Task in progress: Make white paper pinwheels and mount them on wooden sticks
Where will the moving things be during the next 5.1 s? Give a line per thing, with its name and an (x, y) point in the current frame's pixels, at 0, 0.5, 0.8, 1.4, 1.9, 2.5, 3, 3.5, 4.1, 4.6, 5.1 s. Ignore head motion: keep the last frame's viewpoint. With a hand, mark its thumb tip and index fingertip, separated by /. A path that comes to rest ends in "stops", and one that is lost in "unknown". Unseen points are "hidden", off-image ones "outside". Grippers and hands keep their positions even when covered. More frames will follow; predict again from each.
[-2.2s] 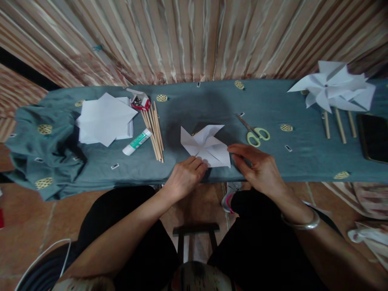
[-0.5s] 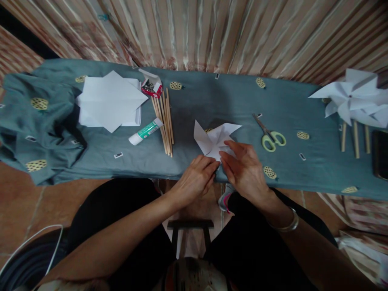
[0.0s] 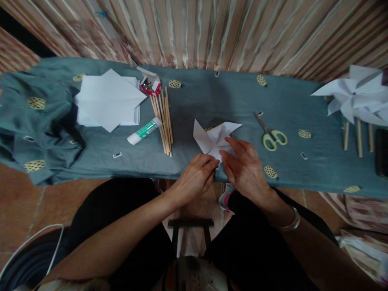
left hand: (214, 172)/(222, 164) (213, 172)/(221, 164) (213, 172)/(222, 164) (213, 172)/(221, 164) (212, 172)/(220, 164) (197, 141)/(205, 132) (190, 128)/(195, 115) (189, 137)/(195, 124) (214, 173)/(221, 165) (215, 173)/(223, 162) (214, 172)/(222, 161)
right hand: (223, 161)/(212, 151) (222, 160)/(210, 150) (221, 159)/(208, 147) (222, 159)/(208, 148) (221, 158)/(209, 151) (236, 143)/(221, 136) (224, 151)/(212, 145) (221, 153)/(206, 143) (225, 152)/(211, 138) (233, 153)/(223, 140) (227, 156)/(218, 144)

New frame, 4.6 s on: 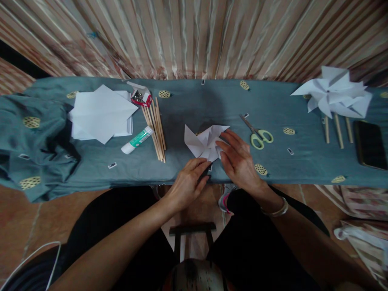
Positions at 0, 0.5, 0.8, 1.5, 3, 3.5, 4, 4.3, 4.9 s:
left hand: (208, 176)/(215, 164) (207, 174)/(214, 164) (208, 177)/(217, 164) (208, 173)/(215, 163) (208, 170)/(215, 160) (208, 169)/(215, 160) (207, 170)/(212, 157) (192, 155)/(191, 147) (187, 153)/(180, 141)
right hand: (223, 154)/(213, 143) (217, 158)/(208, 148) (217, 158)/(208, 150) (215, 161)/(204, 154) (214, 159)/(205, 151) (214, 159)/(202, 150) (214, 157)/(201, 151) (212, 164)/(203, 150) (211, 152)/(199, 152)

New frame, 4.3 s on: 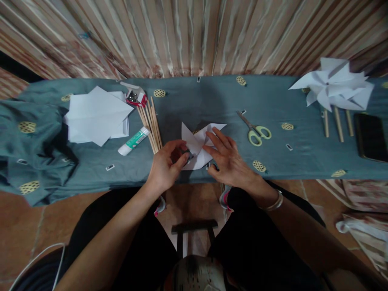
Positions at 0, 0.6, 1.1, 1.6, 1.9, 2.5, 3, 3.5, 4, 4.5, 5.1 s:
white paper pinwheel: (202, 146) (202, 147) (200, 146) (196, 146) (188, 143) (178, 142) (172, 139) (180, 140) (178, 140) (127, 122) (61, 111)
left hand: (189, 154)/(188, 146) (184, 152)/(177, 141) (187, 144)/(196, 146) (197, 151)/(197, 144) (194, 153)/(184, 138) (180, 148)/(174, 137) (177, 145)/(174, 137) (179, 142)/(175, 134) (176, 144)/(171, 137) (124, 127)/(123, 122) (61, 116)/(59, 107)
right hand: (210, 162)/(201, 149) (209, 150)/(196, 151) (208, 150)/(200, 149) (207, 161)/(190, 146) (204, 166)/(185, 145) (195, 164)/(172, 144) (191, 161)/(167, 142) (198, 151)/(188, 120) (231, 122)/(237, 100) (161, 104)/(155, 104) (128, 93)/(131, 95)

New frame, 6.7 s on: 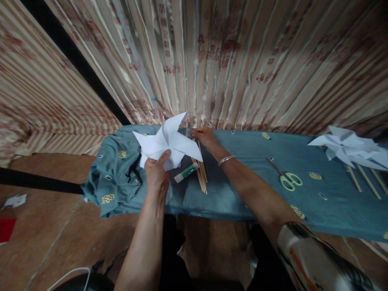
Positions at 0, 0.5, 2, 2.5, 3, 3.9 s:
white paper pinwheel: (169, 146) (172, 147) (230, 164) (249, 171) stops
left hand: (173, 150)/(165, 142) (177, 151)/(169, 145) (229, 168)/(223, 163) (248, 173)/(242, 170) (251, 176)/(247, 171) (251, 176)/(247, 172)
right hand: (192, 132)/(189, 135) (205, 146)/(203, 148) (252, 179)/(253, 178) (255, 179)/(256, 177) stops

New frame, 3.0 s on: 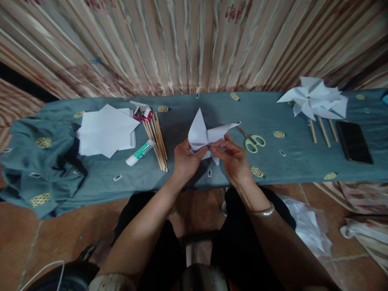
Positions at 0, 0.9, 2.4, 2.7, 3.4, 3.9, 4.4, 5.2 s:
white paper pinwheel: (207, 143) (206, 144) (206, 145) (206, 146) (205, 147) (207, 149) stops
left hand: (207, 147)/(205, 142) (207, 147)/(205, 143) (208, 149)/(205, 145) (209, 151)/(206, 147) (207, 150)/(204, 147) (204, 150)/(203, 148) (202, 151)/(206, 147) (203, 151)/(203, 150)
right hand: (210, 149)/(213, 147) (210, 148)/(212, 147) (207, 149)/(215, 131) (210, 151)/(218, 127) (206, 149)/(220, 127) (205, 150)/(217, 130) (205, 152)/(214, 132) (204, 150)/(212, 133)

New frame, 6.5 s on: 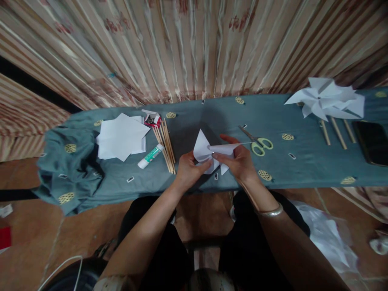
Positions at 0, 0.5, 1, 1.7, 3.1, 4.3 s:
white paper pinwheel: (210, 150) (223, 149) (222, 151) (223, 150) (236, 188) (235, 179)
wooden stick: (170, 140) (170, 140) (170, 141) (172, 140) (218, 150) (243, 157)
left hand: (214, 161)/(212, 156) (173, 152)/(174, 151) (172, 149)/(169, 148) (172, 145)/(171, 146) (225, 157)/(224, 152) (241, 170)/(237, 155)
right hand: (211, 155)/(218, 137) (225, 152)/(233, 136) (224, 154)/(230, 138) (226, 152)/(230, 138) (241, 191)/(230, 160) (238, 183)/(236, 163)

